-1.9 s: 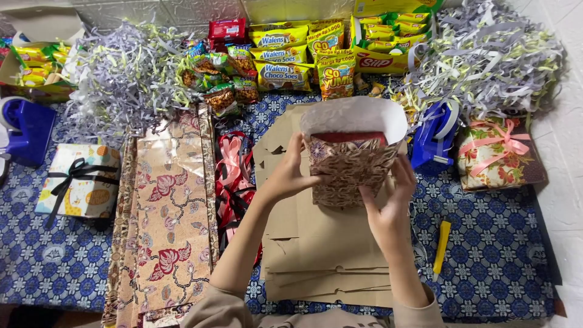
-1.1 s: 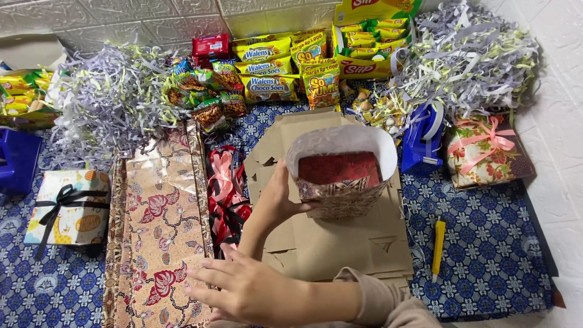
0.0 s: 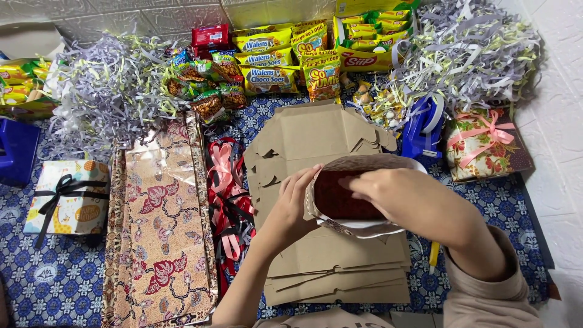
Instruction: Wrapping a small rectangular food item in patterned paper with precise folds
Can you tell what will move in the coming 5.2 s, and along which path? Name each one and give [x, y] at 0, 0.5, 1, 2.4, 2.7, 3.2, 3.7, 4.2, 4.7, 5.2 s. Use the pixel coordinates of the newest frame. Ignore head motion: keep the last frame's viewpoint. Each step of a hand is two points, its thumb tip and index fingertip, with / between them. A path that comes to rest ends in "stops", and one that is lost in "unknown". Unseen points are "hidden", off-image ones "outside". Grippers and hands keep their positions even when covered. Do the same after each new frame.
dark red box in patterned wrapping paper: [353, 195] [369, 183] [362, 173] [359, 197] [347, 188] [344, 191] [344, 195] [342, 195] [349, 185] [352, 186]
left hand: [323, 219]/[316, 168] [333, 212]/[321, 172] [336, 212]/[312, 167] [323, 219]/[314, 173] [316, 216]/[302, 172] [319, 217]/[302, 171] [375, 268]/[385, 261] [378, 310]/[387, 303] [296, 236]/[288, 222] [336, 217]/[310, 166]
right hand: [360, 195]/[351, 195] [323, 200]/[343, 212] [322, 241]/[340, 196] [377, 155]/[373, 156] [435, 140]/[436, 131] [366, 224]/[373, 178] [363, 217]/[372, 174] [382, 219]/[392, 184] [381, 215]/[403, 161] [396, 227]/[430, 158]

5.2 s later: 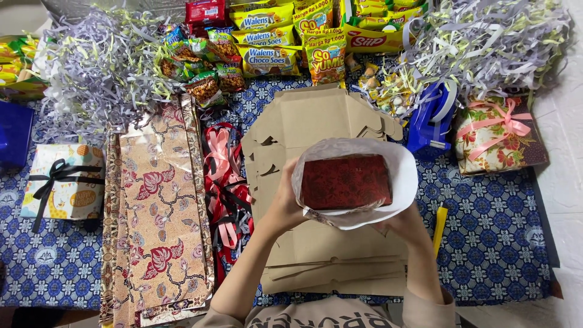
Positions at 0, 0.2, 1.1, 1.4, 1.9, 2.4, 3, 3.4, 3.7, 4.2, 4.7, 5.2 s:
dark red box in patterned wrapping paper: [351, 182] [357, 176] [372, 160] [361, 160] [342, 160] [335, 169] [336, 165] [328, 163] stops
left hand: [333, 213]/[308, 159] [336, 204]/[311, 156] [336, 185]/[319, 165] [338, 183]/[308, 156] [324, 186]/[296, 143] [315, 181]/[287, 149] [311, 177]/[297, 158] [313, 178]/[301, 156] [313, 182]/[307, 158] [317, 186]/[320, 168] [321, 207]/[317, 181] [317, 209]/[324, 201]
right hand: [395, 229]/[437, 157] [384, 249]/[411, 192] [325, 183]/[346, 204] [322, 229]/[334, 183] [327, 203]/[331, 189] [372, 191]/[379, 155] [352, 195]/[372, 167] [335, 197]/[357, 167] [338, 195]/[353, 167] [357, 190]/[346, 169] stops

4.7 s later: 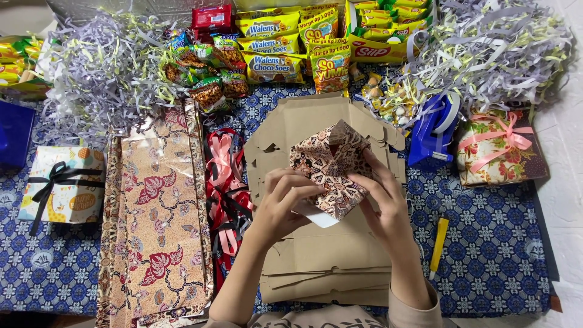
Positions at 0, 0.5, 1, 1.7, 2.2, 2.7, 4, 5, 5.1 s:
dark red box in patterned wrapping paper: [331, 171] [331, 173] [331, 168] [330, 164] [332, 165] [332, 163] [335, 166] [332, 160] [331, 159]
left hand: [326, 215]/[323, 189] [323, 218]/[330, 210] [344, 219]/[346, 207] [342, 207]/[339, 208] [310, 201]/[305, 197] [307, 192]/[305, 187] [337, 209]/[341, 195] [333, 194]/[329, 191] [332, 192]/[328, 190]
right hand: [362, 194]/[347, 175] [361, 197]/[347, 178] [360, 194]/[347, 174] [348, 195]/[344, 178] [355, 193]/[349, 179] [356, 195]/[349, 181] [367, 191]/[353, 188] [360, 190]/[359, 187] [357, 191]/[359, 187]

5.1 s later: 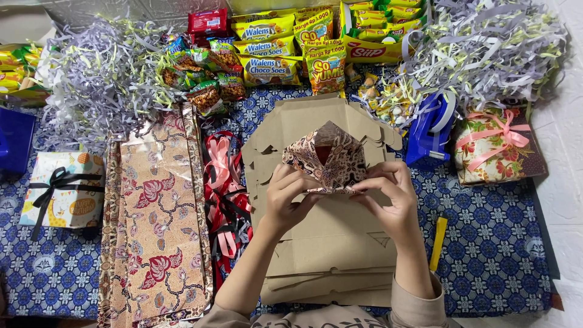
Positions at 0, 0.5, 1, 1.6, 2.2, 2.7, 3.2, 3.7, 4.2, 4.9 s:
dark red box in patterned wrapping paper: [326, 159] [328, 160] [324, 158] [324, 164] [328, 169] [326, 169] [327, 171] [326, 174] stops
left hand: [327, 193]/[324, 190] [325, 188]/[321, 185] [328, 186]/[315, 152] [262, 173]/[286, 155] [319, 139]/[323, 125] [323, 136]/[324, 125] [329, 126]/[332, 123] [332, 133]/[332, 119] [331, 131]/[331, 131] [333, 132]/[333, 131]
right hand: [353, 191]/[355, 186] [357, 158]/[358, 125] [336, 148]/[335, 121] [328, 153]/[334, 124] [334, 155]/[339, 125] [332, 158]/[335, 128] [331, 159]/[336, 131] [327, 160]/[336, 133] stops

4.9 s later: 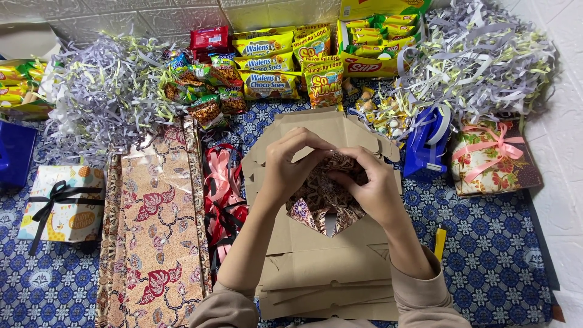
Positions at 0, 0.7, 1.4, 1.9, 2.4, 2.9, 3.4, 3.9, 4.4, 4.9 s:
dark red box in patterned wrapping paper: [326, 191] [325, 189] [329, 187] [330, 187] [329, 190] [328, 188] [325, 176] [324, 180] stops
left hand: [333, 148]/[332, 147] [330, 146]/[334, 142] [337, 151]/[337, 143] [337, 151]/[337, 142] [337, 157]/[333, 144] [332, 155]/[330, 154] [276, 208]/[280, 181] [316, 220]/[307, 205] [318, 223]/[317, 214] [313, 219]/[322, 211]
right hand: [330, 174]/[333, 151] [325, 174]/[330, 151] [354, 165]/[349, 153] [358, 160]/[357, 153] [349, 157]/[347, 151] [347, 151]/[345, 156] [342, 228]/[348, 196] [344, 213]/[342, 199] [350, 211]/[342, 201] [337, 217]/[339, 204]

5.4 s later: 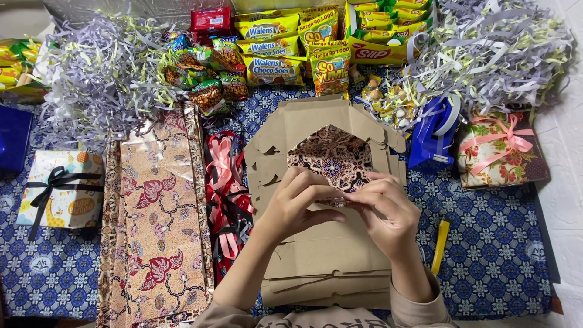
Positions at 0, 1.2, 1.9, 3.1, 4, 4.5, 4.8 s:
left hand: [348, 214]/[340, 194] [334, 195]/[328, 175] [305, 183]/[297, 186] [325, 182]/[320, 152] [328, 177]/[324, 162] [331, 180]/[315, 177] [326, 175]/[311, 172]
right hand: [343, 200]/[347, 200] [366, 183]/[366, 186] [361, 181]/[364, 187] [341, 171]/[331, 168] [335, 181]/[342, 169] [336, 179]/[342, 176] [341, 168]/[344, 170]

